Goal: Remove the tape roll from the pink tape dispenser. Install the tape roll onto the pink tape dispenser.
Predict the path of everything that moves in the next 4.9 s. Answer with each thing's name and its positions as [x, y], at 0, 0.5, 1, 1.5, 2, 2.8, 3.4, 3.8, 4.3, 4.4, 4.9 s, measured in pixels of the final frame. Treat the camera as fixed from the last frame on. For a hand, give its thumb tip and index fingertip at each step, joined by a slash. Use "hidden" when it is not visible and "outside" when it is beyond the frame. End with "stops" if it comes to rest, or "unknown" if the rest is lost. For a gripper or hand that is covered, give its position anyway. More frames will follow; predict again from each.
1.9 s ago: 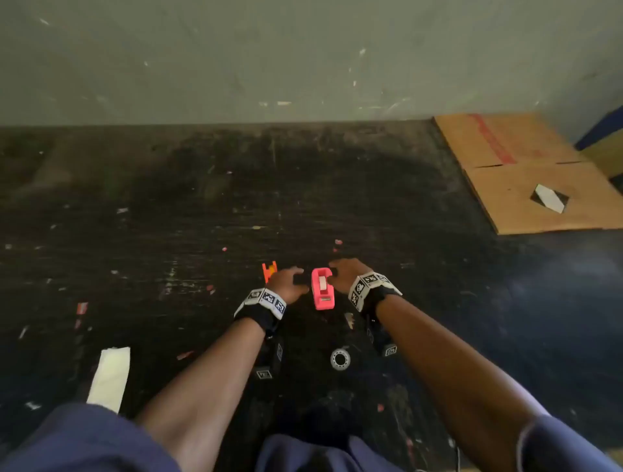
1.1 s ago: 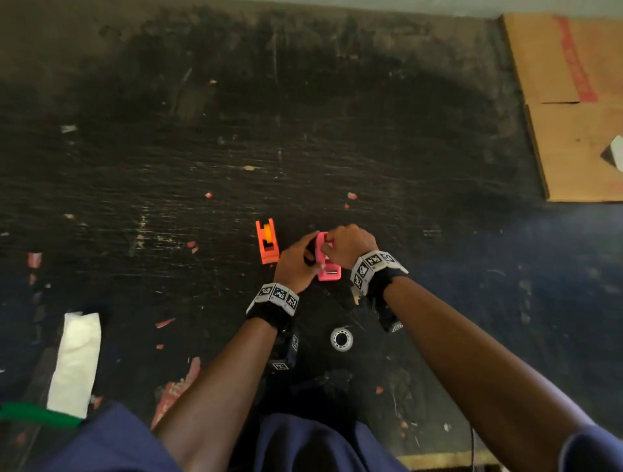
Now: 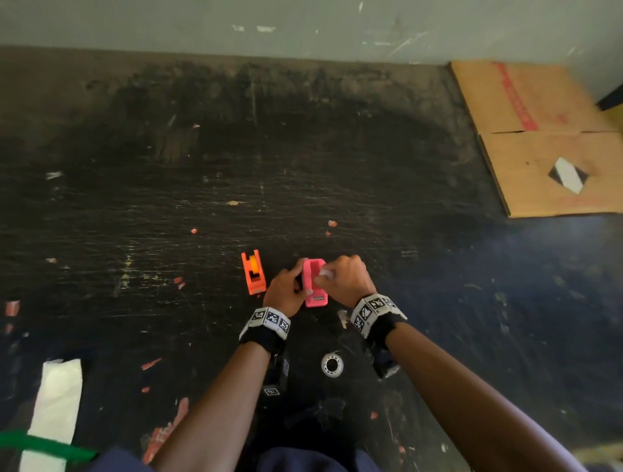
white tape roll: [326, 273] [329, 282] [320, 306] [300, 317] [334, 322] [354, 373] hidden hidden hidden hidden [357, 399]
small grey spool hub: hidden hidden [321, 302] [305, 316] [291, 328] [289, 351] [292, 354] [307, 356] hidden hidden hidden
clear tape roll with patterned core: [332, 365] [332, 365] [332, 365] [332, 365] [332, 365] [332, 365] [336, 360] [324, 352] [316, 348] stops
left hand: [311, 291]/[304, 255] [322, 293]/[334, 286] [310, 320]/[326, 305] [290, 324]/[297, 308] [287, 335]/[285, 316] [288, 358]/[285, 337] [291, 361]/[289, 340] [308, 363]/[306, 342] stops
right hand: [322, 279]/[331, 289] [327, 282]/[320, 292] [324, 303]/[312, 294] [310, 314]/[304, 295] [331, 334]/[332, 308] [334, 384]/[340, 339] [336, 381]/[338, 357] [323, 377]/[325, 348] [315, 376]/[312, 342] [314, 374]/[312, 338] [317, 368]/[316, 338]

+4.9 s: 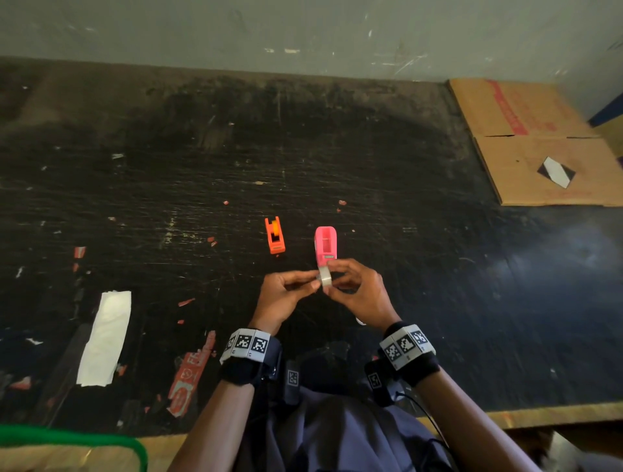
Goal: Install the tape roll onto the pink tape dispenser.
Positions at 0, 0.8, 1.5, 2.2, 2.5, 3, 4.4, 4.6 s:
clear tape roll with patterned core: [325, 277] [321, 260] [328, 225] [324, 227] [325, 229] [325, 230] stops
left hand: [319, 284]/[319, 270] [312, 269]/[318, 260] [314, 247]/[322, 231] [329, 264]/[318, 224] stops
right hand: [327, 289]/[327, 265] [319, 275]/[326, 257] [326, 230]/[330, 229] [324, 233]/[329, 235] [325, 236]/[329, 237] [323, 238]/[329, 239] [328, 228]/[328, 220] [329, 229]/[324, 224]

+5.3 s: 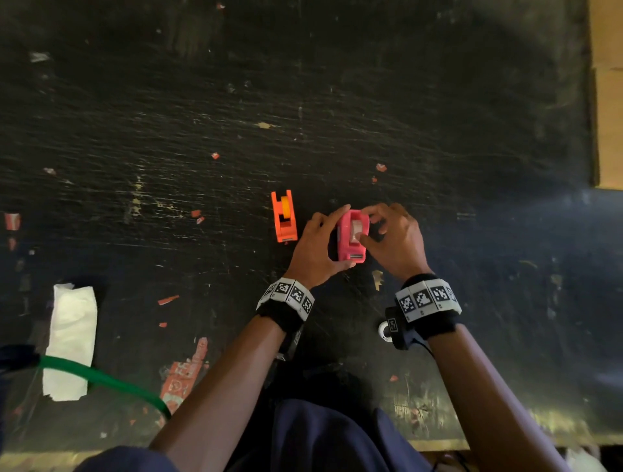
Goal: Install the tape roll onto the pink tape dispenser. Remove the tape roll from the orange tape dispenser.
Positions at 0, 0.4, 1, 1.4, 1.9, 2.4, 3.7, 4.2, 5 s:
orange tape dispenser body: [286, 217] [286, 217] [286, 217] [286, 217] [286, 217] [286, 217] [287, 218] [281, 220] [308, 345]
orange dispenser side plate: [275, 215] [275, 215] [275, 215] [275, 215] [275, 215] [275, 215] [275, 216] [269, 216] [287, 368]
yellow tape roll: [285, 206] [285, 206] [285, 206] [285, 206] [285, 206] [285, 206] [286, 208] [279, 208] [308, 327]
left hand: [353, 267]/[345, 207] [353, 267]/[344, 206] [354, 265]/[345, 206] [353, 266]/[344, 205] [346, 269]/[344, 205] [336, 277]/[337, 207] [279, 231]/[268, 197] [275, 231]/[268, 192] [298, 372]/[289, 302]
right hand: [359, 235]/[361, 216] [362, 232]/[361, 224] [361, 262]/[360, 259] [360, 270]/[356, 262] [357, 262]/[368, 260] [360, 268]/[368, 261] [297, 224]/[299, 187] [286, 230]/[289, 192] [314, 357]/[320, 293]

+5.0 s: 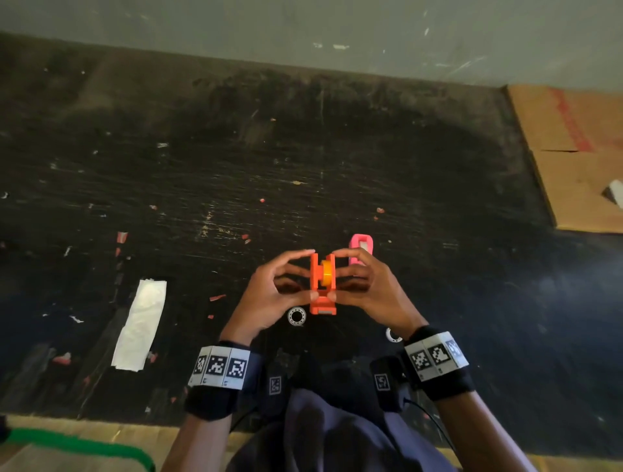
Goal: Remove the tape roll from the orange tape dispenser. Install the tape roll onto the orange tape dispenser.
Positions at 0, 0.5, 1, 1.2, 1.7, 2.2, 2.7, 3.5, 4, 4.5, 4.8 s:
orange tape dispenser body: [327, 287] [338, 288] [347, 289] [347, 292] [333, 296] [343, 300] [358, 307] [359, 306] [351, 310] [346, 315] [346, 317]
orange dispenser side plate: [314, 281] [314, 282] [270, 297] stops
clear tape roll with patterned core: [297, 315] [297, 315] [297, 315] [297, 315] [297, 315] [297, 315] [297, 315] [298, 316] [299, 316] [317, 313] [329, 312]
yellow tape roll: [327, 272] [336, 274] [345, 277] [345, 280] [330, 281] [300, 284] [304, 289] [307, 295] stops
left hand: [320, 296]/[316, 250] [319, 298]/[312, 254] [271, 310]/[271, 279] [270, 312]/[262, 273] [334, 296]/[332, 264] [307, 296]/[305, 272] [309, 295]/[306, 277] [313, 306]/[306, 279] [298, 331]/[303, 300] [318, 323]/[324, 297] [334, 324]/[335, 299]
right hand: [331, 298]/[335, 256] [340, 297]/[342, 256] [349, 300]/[352, 262] [348, 301]/[352, 263] [336, 306]/[337, 264] [345, 312]/[346, 271] [359, 318]/[363, 280] [359, 316]/[364, 279] [352, 321]/[355, 284] [347, 325]/[346, 284] [347, 330]/[344, 286]

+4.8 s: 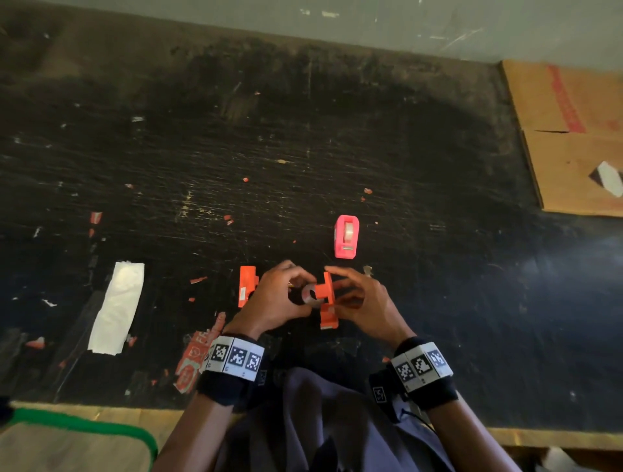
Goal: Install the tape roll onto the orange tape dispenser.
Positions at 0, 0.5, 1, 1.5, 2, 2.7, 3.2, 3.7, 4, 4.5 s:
orange tape dispenser body: [328, 300] [326, 298] [323, 300] [316, 297] [322, 301] [322, 293] [322, 292] [312, 266] [303, 228] [292, 222]
orange dispenser side plate: [247, 285] [247, 285] [247, 285] [247, 285] [248, 280] [300, 287] [310, 287] [303, 259] [293, 219] [284, 214]
clear tape roll with patterned core: [311, 295] [311, 290] [307, 292] [311, 284] [317, 288] [321, 279] [322, 278] [313, 254] [302, 218] [292, 213]
left hand: [316, 306]/[318, 282] [314, 298]/[312, 275] [306, 297]/[307, 277] [285, 279]/[279, 264] [257, 291]/[248, 261] [310, 294]/[305, 255] [317, 294]/[313, 257] [308, 269]/[297, 236] [297, 234]/[292, 214] [284, 230]/[284, 210]
right hand: [328, 312]/[326, 268] [326, 310]/[325, 264] [324, 310]/[321, 262] [321, 308]/[320, 260] [325, 311]/[324, 265] [327, 302]/[329, 256] [327, 301]/[331, 255] [318, 276]/[323, 237] [305, 237]/[312, 204] [296, 227]/[300, 202]

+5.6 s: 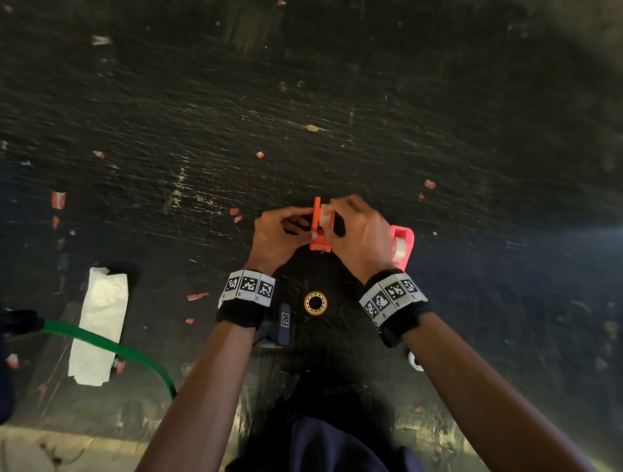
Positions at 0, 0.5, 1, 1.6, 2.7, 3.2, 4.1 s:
pink tape dispenser: [400, 248] [400, 248] [400, 248] [400, 248] [393, 252] [390, 247] [403, 165]
orange tape dispenser body: [322, 229] [325, 223] [325, 225] [325, 226] [332, 219] [333, 218] [337, 146]
orange dispenser side plate: [315, 221] [316, 218] [317, 219] [316, 220] [320, 216] [321, 206] [326, 133]
clear tape roll with patterned core: [399, 248] [399, 248] [399, 248] [399, 248] [398, 249] [394, 248] [409, 161]
clear tape roll with patterned core: [326, 215] [326, 213] [326, 215] [326, 215] [328, 217] [327, 215] [332, 141]
left hand: [315, 238]/[314, 210] [314, 236]/[312, 213] [314, 240]/[312, 217] [317, 239]/[313, 217] [344, 235]/[315, 190] [338, 240]/[322, 195] [343, 168]/[325, 119]
right hand: [326, 220]/[327, 211] [324, 242]/[324, 236] [325, 260]/[323, 254] [320, 259]/[321, 259] [382, 248]/[427, 224] [376, 257]/[416, 228] [388, 171]/[426, 144]

